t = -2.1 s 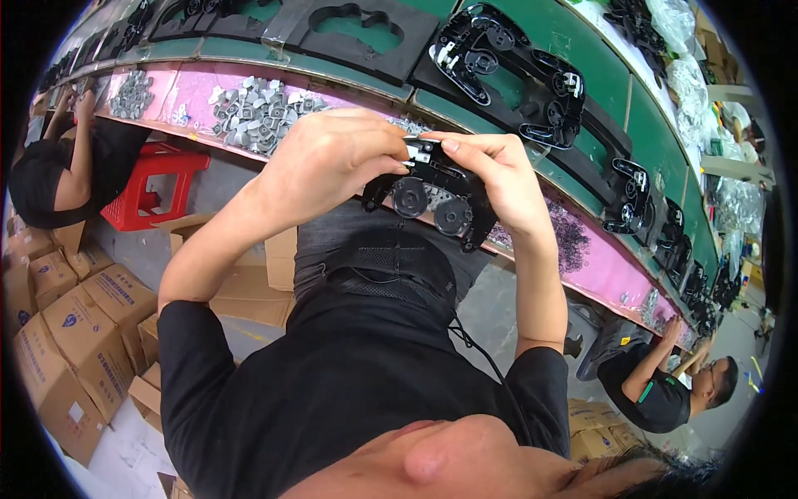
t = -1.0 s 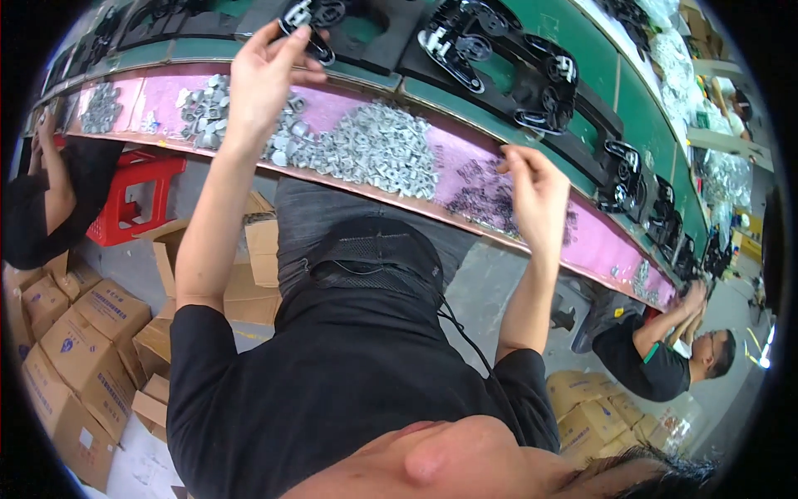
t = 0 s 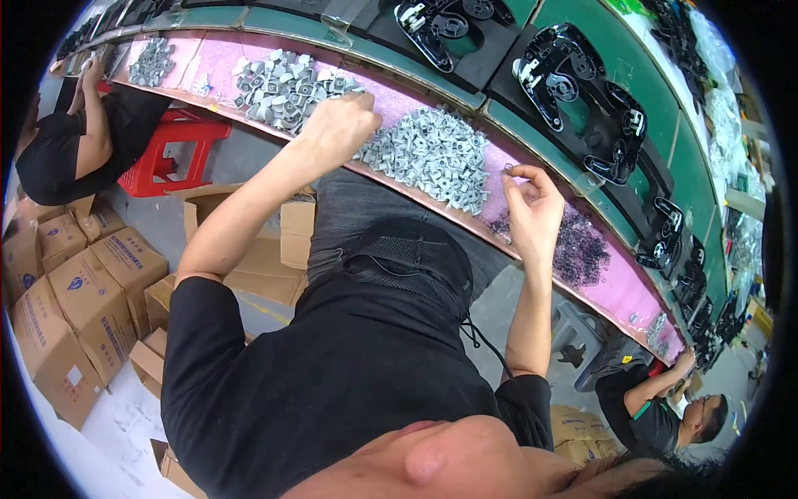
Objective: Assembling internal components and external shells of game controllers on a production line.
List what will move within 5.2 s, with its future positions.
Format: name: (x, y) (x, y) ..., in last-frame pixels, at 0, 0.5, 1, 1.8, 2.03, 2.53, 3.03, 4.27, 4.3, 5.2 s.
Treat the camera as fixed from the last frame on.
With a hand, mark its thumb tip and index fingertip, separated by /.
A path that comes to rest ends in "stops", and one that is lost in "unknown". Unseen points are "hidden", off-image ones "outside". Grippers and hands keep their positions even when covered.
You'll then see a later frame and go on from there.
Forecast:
small grey plastic bracket: hidden (430, 164) (405, 159) (368, 153) (362, 155) (334, 150) (362, 160) (394, 143) (396, 143) hidden
grey trigger button: hidden hidden hidden hidden hidden hidden (380, 114) (391, 131) (393, 130) (350, 105)
left hand: (367, 131)/(368, 124) (418, 173)/(423, 159) (409, 172)/(422, 146) (366, 162)/(371, 133) (361, 162)/(367, 138) (333, 158)/(338, 138) (357, 165)/(366, 146) (384, 148)/(386, 109) (385, 147)/(388, 108) (349, 123)/(346, 94)
right hand: (505, 178)/(512, 169) (448, 142)/(443, 123) (435, 146)/(424, 133) (389, 132)/(383, 120) (378, 131)/(368, 121) (364, 102)/(359, 79) (383, 114)/(371, 99) (408, 134)/(400, 112) (407, 132)/(403, 109) (659, 46)/(650, 55)

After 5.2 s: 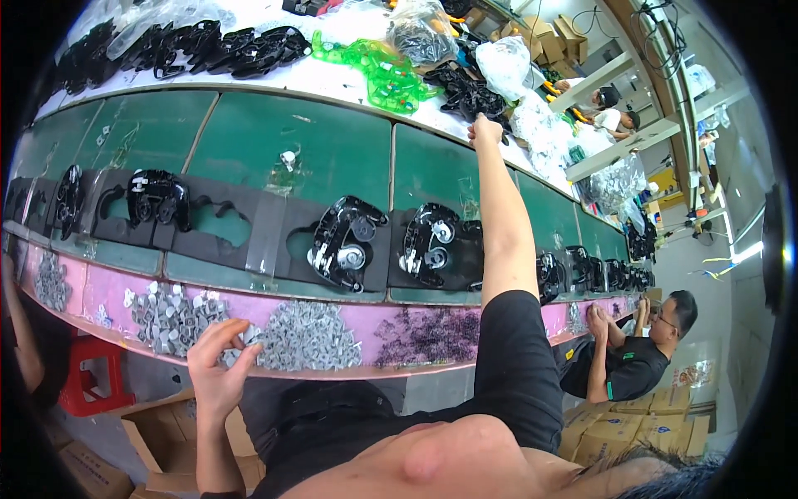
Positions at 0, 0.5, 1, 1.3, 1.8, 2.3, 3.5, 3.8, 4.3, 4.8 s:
black controller shell: (474, 97) (481, 100) (478, 96) (496, 106) (459, 104) (341, 270) (323, 357) (316, 355) (318, 318) (300, 274)
grey trigger button: (251, 334) (267, 325) (270, 353) (281, 357) (280, 354) (295, 293) (294, 343) (288, 343) (282, 305) (286, 273)
left hand: (257, 350)/(244, 325) (269, 342)/(259, 318) (273, 362)/(262, 339) (280, 365)/(270, 342) (278, 360)/(268, 336) (298, 295)/(287, 268) (286, 344)/(280, 335) (280, 345)/(277, 335) (285, 321)/(279, 290) (246, 287)/(240, 263)
right hand: (478, 110)/(471, 124) (478, 114)/(463, 113) (482, 99)/(470, 93) (487, 113)/(478, 108) (474, 108)/(466, 105) (374, 242)/(353, 223) (356, 310)/(343, 299) (350, 303)/(339, 305) (389, 300)/(369, 278) (391, 328)/(391, 324)

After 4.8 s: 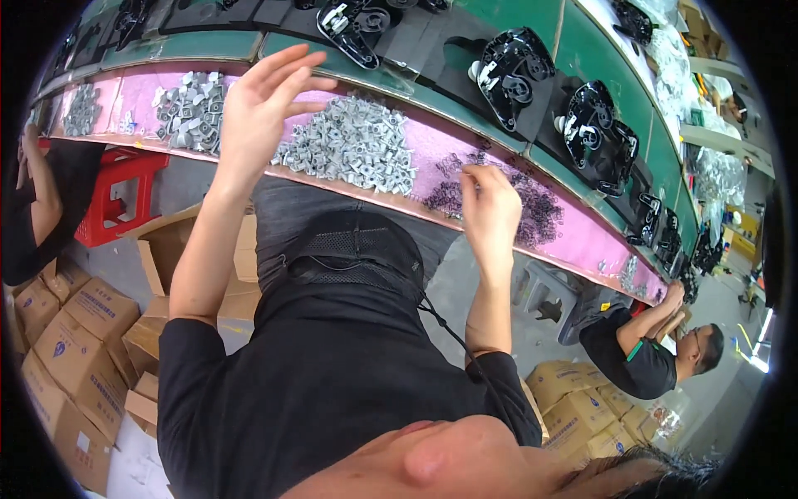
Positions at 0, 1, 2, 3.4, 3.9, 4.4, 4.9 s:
small grey plastic bracket: hidden hidden hidden (332, 142) (252, 151) (242, 146) (283, 164)
grey trigger button: hidden hidden hidden hidden hidden (287, 119) (303, 127)
left hand: (304, 65)/(306, 46) (294, 116)/(301, 108) (323, 102)/(316, 96) (327, 152)/(336, 122) (251, 160)/(254, 137) (241, 155)/(244, 135) (280, 171)/(287, 150)
right hand: (468, 173)/(469, 169) (448, 158)/(448, 148) (414, 151)/(408, 131) (356, 126)/(344, 116) (278, 99)/(265, 82) (291, 124)/(281, 108) (309, 128)/(299, 113)

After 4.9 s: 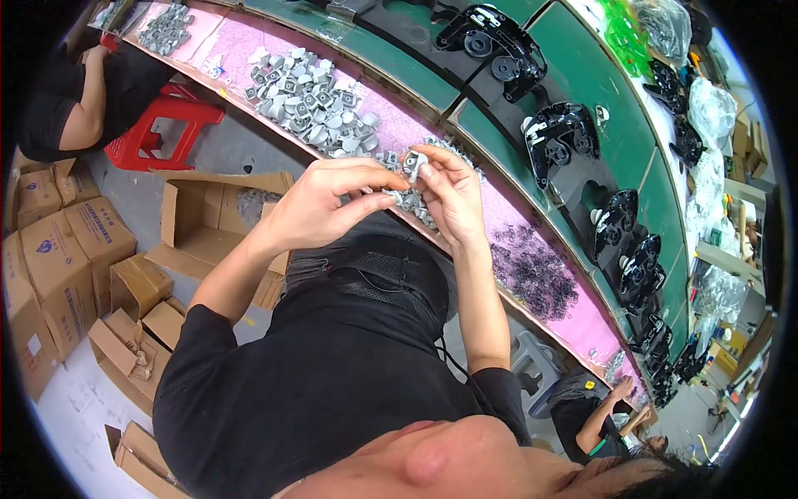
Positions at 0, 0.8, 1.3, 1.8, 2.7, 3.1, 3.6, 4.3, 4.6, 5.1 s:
black controller shell: hidden hidden hidden (680, 75) (671, 85) (574, 95) (465, 144) (442, 175) (441, 175) (430, 173)
small grey plastic bracket: (393, 196) (418, 185) (420, 186) hidden hidden hidden hidden hidden hidden hidden
grey trigger button: (414, 163) (418, 171) (423, 174) (446, 150) (399, 136) (405, 117) (429, 117) (416, 148) (416, 150) (405, 146)
left hand: (387, 201)/(402, 185) (391, 198)/(407, 182) (409, 186)/(417, 156) (424, 172)/(442, 139) (399, 161)/(404, 131) (400, 142)/(407, 107) (421, 131)/(426, 106) (402, 154)/(420, 124) (398, 158)/(396, 146) (389, 157)/(389, 145)
right hand: (420, 167)/(413, 147) (432, 173)/(416, 156) (437, 179)/(425, 157) (503, 115)/(492, 103) (689, 109)/(685, 118) (626, 89)/(612, 94) (493, 152)/(492, 127) (484, 172)/(475, 154) (484, 169)/(472, 155) (474, 162)/(458, 160)

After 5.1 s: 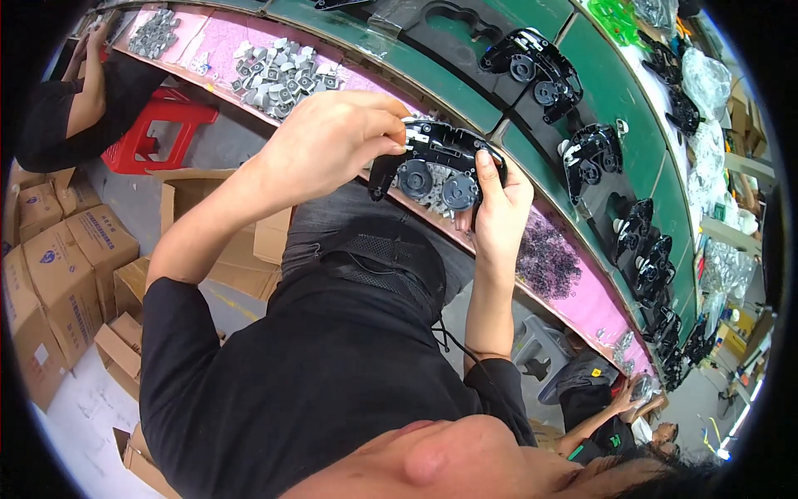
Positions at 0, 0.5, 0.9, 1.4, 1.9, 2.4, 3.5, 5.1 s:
black controller shell: (439, 161) (444, 140) (463, 12) (466, 25) stops
grey trigger button: (411, 132) (418, 109) (426, 11) (430, 21) stops
small grey plastic piece: outside outside outside outside (469, 4) (466, 64) hidden hidden
left hand: (392, 146)/(393, 133) (407, 121)/(418, 90) (418, 28)/(412, 14) outside (447, 12)/outside (433, 73)/(443, 62) outside (372, 94)/(375, 88)
right hand: (483, 149)/(465, 147) (495, 139)/(482, 127) (472, 162)/(464, 141) (432, 167)/(423, 150) (476, 110)/(478, 87) (459, 97)/(471, 68) (415, 128)/(413, 106) (465, 156)/(468, 151)

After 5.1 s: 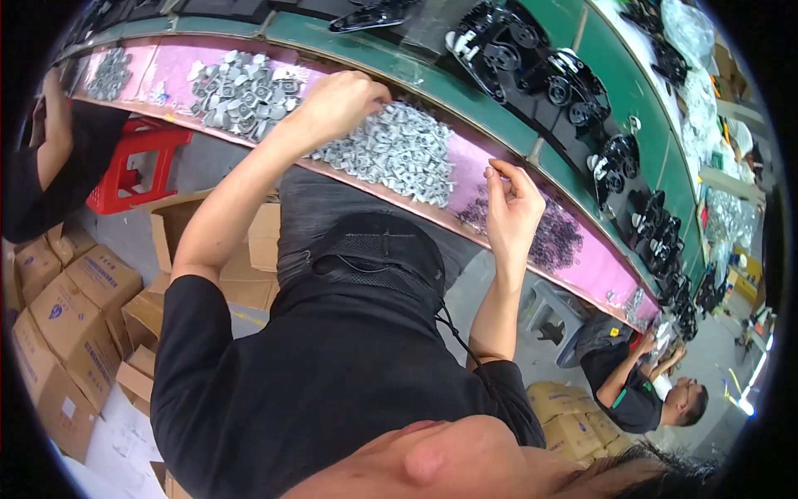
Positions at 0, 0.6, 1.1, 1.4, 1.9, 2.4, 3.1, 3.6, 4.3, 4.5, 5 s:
small black wire springs: hidden hidden hidden hidden (483, 164) (473, 164) (460, 152) (464, 150) (463, 153) (462, 154) (453, 166)
left hand: (379, 107)/(381, 99) (354, 95)/(354, 87) (351, 101)/(353, 87) (358, 103)/(360, 85) (475, 170)/(483, 147) (470, 169)/(466, 155) (458, 154)/(461, 138) (461, 160)/(458, 149) (453, 151)/(458, 145) (453, 157)/(459, 146) (446, 154)/(433, 175)
right hand: (491, 169)/(492, 163) (491, 192)/(488, 185) (479, 181)/(480, 173) (473, 169)/(478, 159) (484, 167)/(487, 151) (467, 178)/(478, 162) (461, 166)/(461, 157) (469, 165)/(472, 157) (460, 161)/(462, 148) (462, 163)/(468, 148) (460, 172)/(466, 165)

